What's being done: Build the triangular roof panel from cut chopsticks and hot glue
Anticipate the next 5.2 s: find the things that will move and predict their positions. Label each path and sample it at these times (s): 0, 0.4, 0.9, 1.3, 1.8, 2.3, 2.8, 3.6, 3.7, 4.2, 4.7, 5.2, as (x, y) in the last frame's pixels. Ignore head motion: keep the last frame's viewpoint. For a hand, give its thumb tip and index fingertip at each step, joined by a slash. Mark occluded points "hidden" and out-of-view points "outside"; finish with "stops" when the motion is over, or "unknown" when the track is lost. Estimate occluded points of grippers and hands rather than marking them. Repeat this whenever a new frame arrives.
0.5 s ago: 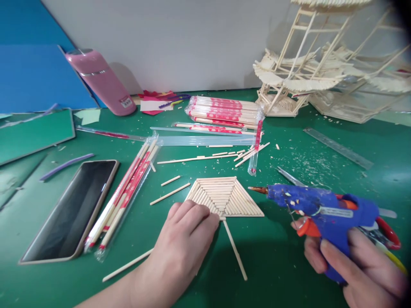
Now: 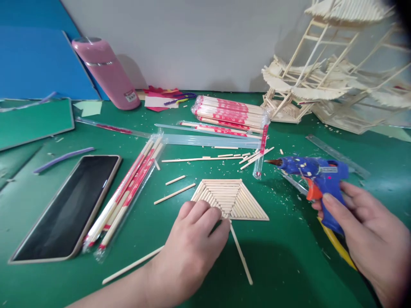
left hand: (223, 229)/(230, 226) (220, 227)/(223, 234) (221, 229)/(221, 240) (221, 230)/(220, 240) (220, 237)/(219, 243) (221, 235)/(218, 243) (221, 234)/(218, 246) (220, 234)/(225, 238) (220, 235)/(225, 238) (221, 235)/(225, 238) (222, 230)/(227, 233) (223, 232)/(227, 235)

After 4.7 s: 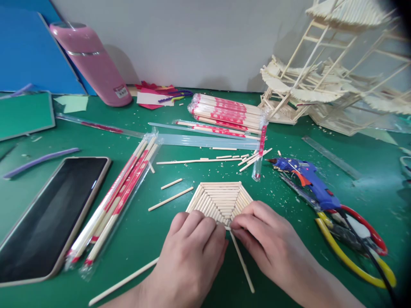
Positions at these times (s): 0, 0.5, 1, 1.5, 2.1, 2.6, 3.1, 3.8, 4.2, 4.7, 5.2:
long wooden chopstick: (130, 277) (130, 277) (130, 277) (130, 277) (130, 277) (130, 277) (130, 277) (130, 277) (130, 277) (183, 241) (182, 240)
left hand: (224, 238)/(228, 240) (224, 239)/(228, 242) (223, 239)/(227, 239) (223, 239)/(230, 237) (222, 247)/(227, 242) (222, 246)/(228, 240) (222, 247)/(229, 238) (223, 242)/(228, 240) (214, 237)/(222, 237) (179, 243)/(187, 241) (181, 254)/(186, 246)
right hand: (240, 231)/(232, 235) (238, 229)/(231, 237) (245, 227)/(235, 228) (238, 231)/(232, 235) (237, 230)/(232, 234) (237, 229)/(231, 233) (242, 229)/(233, 229) (237, 229)/(230, 234) (260, 225)/(250, 216) (342, 225)/(337, 213) (342, 196)/(342, 185)

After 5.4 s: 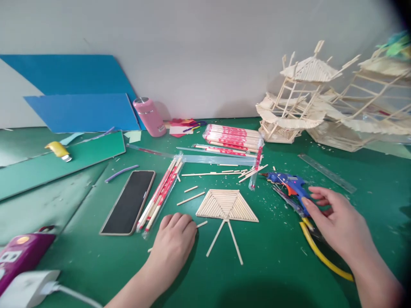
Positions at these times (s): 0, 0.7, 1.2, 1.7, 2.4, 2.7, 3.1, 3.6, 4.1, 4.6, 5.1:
left hand: (195, 228)/(197, 233) (215, 226)/(221, 228) (216, 226)/(222, 228) (215, 226)/(221, 226) (210, 251)/(212, 254) (209, 248)/(211, 256) (209, 247)/(210, 257) (209, 246)/(210, 256) (209, 247)/(210, 256) (208, 242)/(213, 220) (204, 240)/(213, 214)
right hand: (303, 199)/(307, 193) (248, 227)/(242, 221) (240, 229)/(233, 224) (257, 232)/(252, 222) (240, 252)/(245, 256) (241, 249)/(245, 258) (241, 248)/(246, 258) (241, 247)/(246, 257) (244, 239)/(253, 210) (237, 241)/(244, 204) (236, 242)/(243, 205)

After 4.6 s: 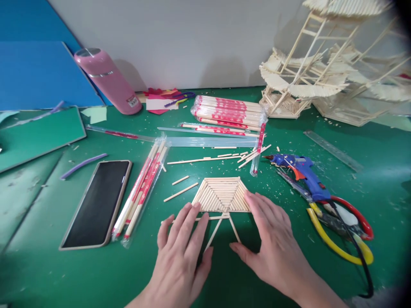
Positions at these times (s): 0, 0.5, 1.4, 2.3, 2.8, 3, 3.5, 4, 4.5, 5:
right hand: (239, 237)/(246, 196) (238, 238)/(245, 197) (237, 239)/(246, 197) (246, 257)/(244, 199) (244, 252)/(243, 198) (245, 252)/(244, 198) (246, 253)/(245, 198) (245, 253)/(244, 199) (248, 260)/(252, 202) (255, 232)/(252, 208)

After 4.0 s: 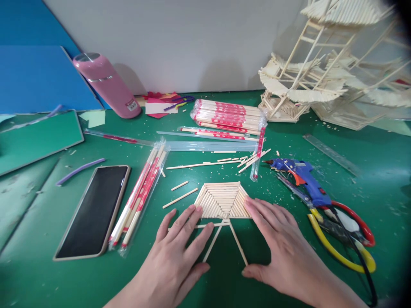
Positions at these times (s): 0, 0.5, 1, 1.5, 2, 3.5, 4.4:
left hand: (201, 253)/(214, 228) (206, 253)/(213, 229) (216, 229)/(216, 236) (213, 230)/(221, 228) (218, 229)/(222, 226) (221, 229)/(224, 227) (221, 225)/(225, 228)
right hand: (247, 262)/(245, 205) (250, 269)/(253, 209) (257, 240)/(253, 215) (240, 234)/(233, 228) (237, 235)/(235, 235) (236, 237)/(229, 228) (237, 237)/(228, 224)

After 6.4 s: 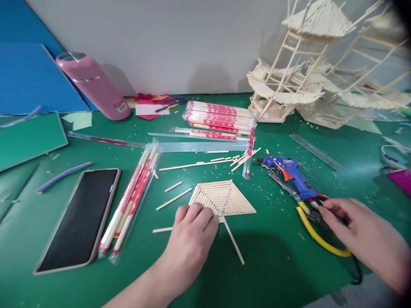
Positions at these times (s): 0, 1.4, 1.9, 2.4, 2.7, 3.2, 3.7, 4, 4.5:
scissors with red and yellow handles: (304, 203) hidden (267, 230) (268, 232) (269, 233) (267, 239) (276, 244) (276, 247) (272, 245)
long wooden chopstick: (189, 226) (194, 219) (220, 209) (221, 213) (221, 216) (220, 219) (227, 210) (218, 213) (223, 213)
left hand: (212, 224)/(218, 228) (219, 202)/(222, 206) (236, 199)/(238, 200) (236, 204)/(237, 208) (237, 206)/(240, 212) (240, 217)/(252, 231) (240, 206)/(246, 220) (242, 209)/(246, 225) (246, 212)/(248, 231)

